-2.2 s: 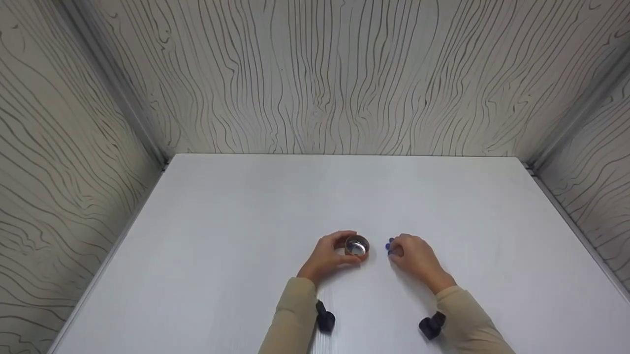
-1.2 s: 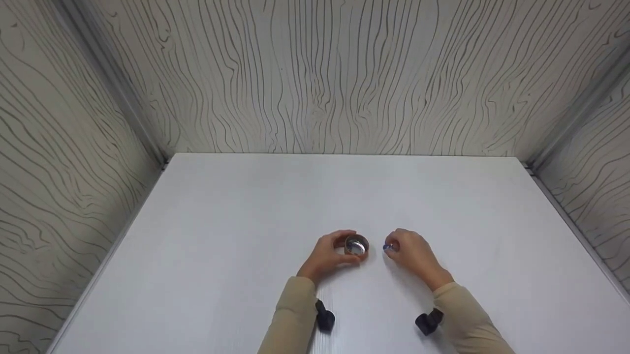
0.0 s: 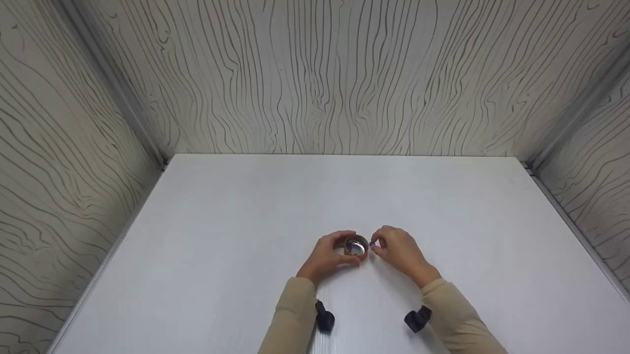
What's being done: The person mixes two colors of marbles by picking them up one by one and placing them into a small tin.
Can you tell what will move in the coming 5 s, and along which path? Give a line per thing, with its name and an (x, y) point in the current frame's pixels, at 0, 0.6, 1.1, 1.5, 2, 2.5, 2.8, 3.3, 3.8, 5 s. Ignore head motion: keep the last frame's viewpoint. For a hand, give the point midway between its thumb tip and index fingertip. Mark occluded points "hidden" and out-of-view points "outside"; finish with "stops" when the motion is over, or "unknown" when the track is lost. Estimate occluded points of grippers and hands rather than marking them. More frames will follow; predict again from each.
dark green glass marble: (371, 245) (367, 244) (363, 245) (355, 252) stops
right hand: (380, 254) (375, 254) (373, 256) (373, 256) (377, 257) (379, 256) (382, 257) (388, 258) (393, 257) (394, 255)

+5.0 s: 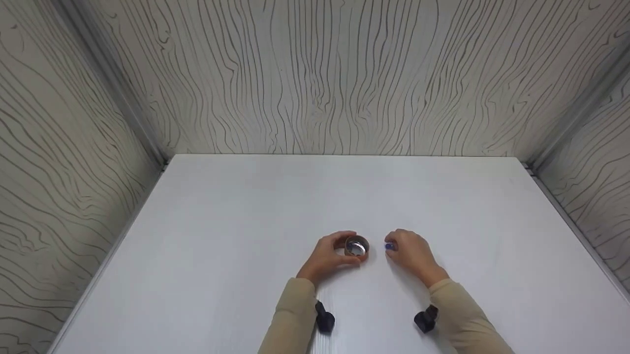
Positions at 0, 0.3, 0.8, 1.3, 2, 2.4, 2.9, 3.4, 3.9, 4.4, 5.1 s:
blue glass marble: (388, 246) (388, 246) (388, 246) (388, 246) (387, 247) (387, 246) (385, 244) (383, 244) (380, 242) (377, 243) (374, 243)
right hand: (395, 255) (397, 255) (395, 254) (396, 256) (395, 257) (394, 256) (392, 253) (390, 254) (387, 252) (385, 252) (382, 252)

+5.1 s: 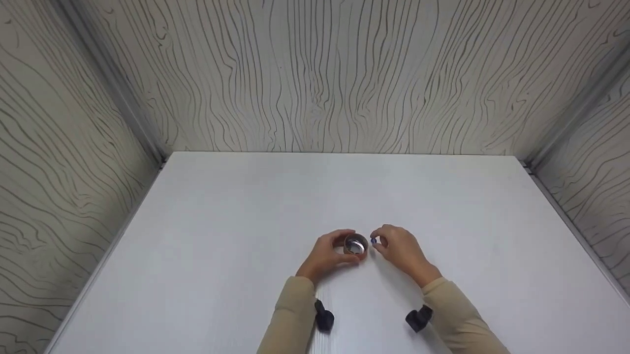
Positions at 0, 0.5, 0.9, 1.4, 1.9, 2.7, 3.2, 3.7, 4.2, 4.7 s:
blue glass marble: (373, 241) (368, 241) (366, 241) (365, 242) (360, 244) (357, 250) stops
right hand: (380, 250) (375, 251) (372, 250) (373, 252) (370, 253) (374, 253) (379, 251) (385, 249) (392, 247) (403, 244)

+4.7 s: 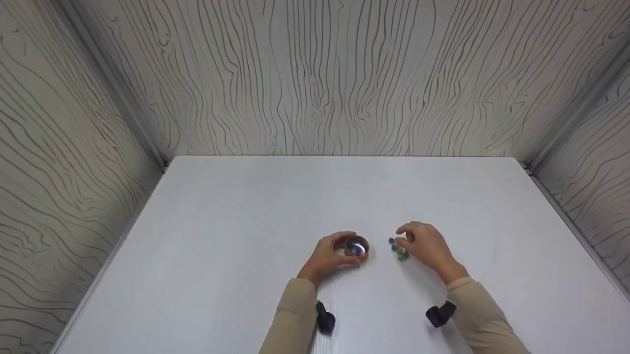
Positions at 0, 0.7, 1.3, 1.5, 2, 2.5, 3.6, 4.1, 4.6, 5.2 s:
yellow-green glass marble: (412, 248) (412, 248) (412, 248) (412, 248) (412, 248) (412, 247) (413, 246) (409, 242) (404, 241) (397, 241)
right hand: (404, 245) (414, 246) (419, 248) (420, 250) (421, 254) (421, 255) (421, 254) (417, 251) (412, 251) (405, 251)

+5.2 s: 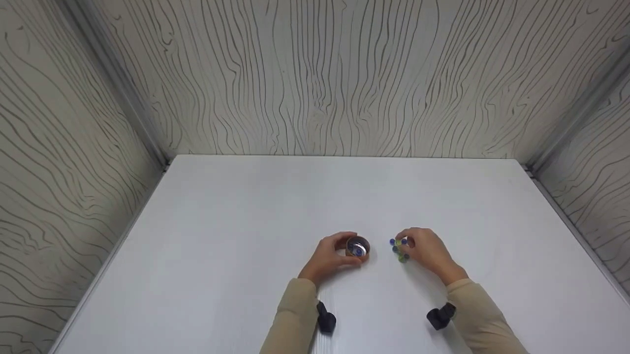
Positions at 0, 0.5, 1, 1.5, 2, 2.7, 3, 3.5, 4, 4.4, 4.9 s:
yellow-green glass marble: (398, 242) (392, 243) (386, 242) (381, 242) (375, 245) (371, 245) (369, 245) (368, 245) (367, 245) (362, 251) (362, 251)
right hand: (406, 252) (399, 252) (393, 251) (388, 251) (382, 253) stops

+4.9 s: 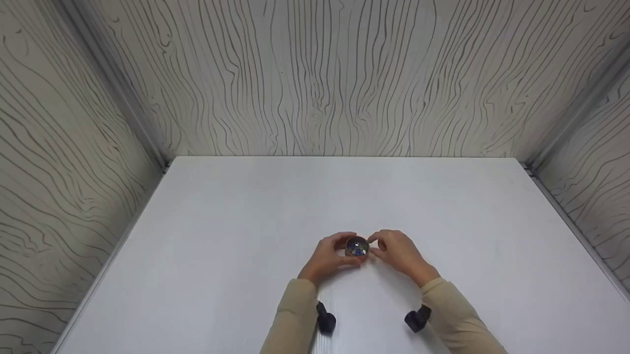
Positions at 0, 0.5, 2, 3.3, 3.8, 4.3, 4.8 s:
right hand: (377, 255) (380, 255) (403, 249) (412, 245) stops

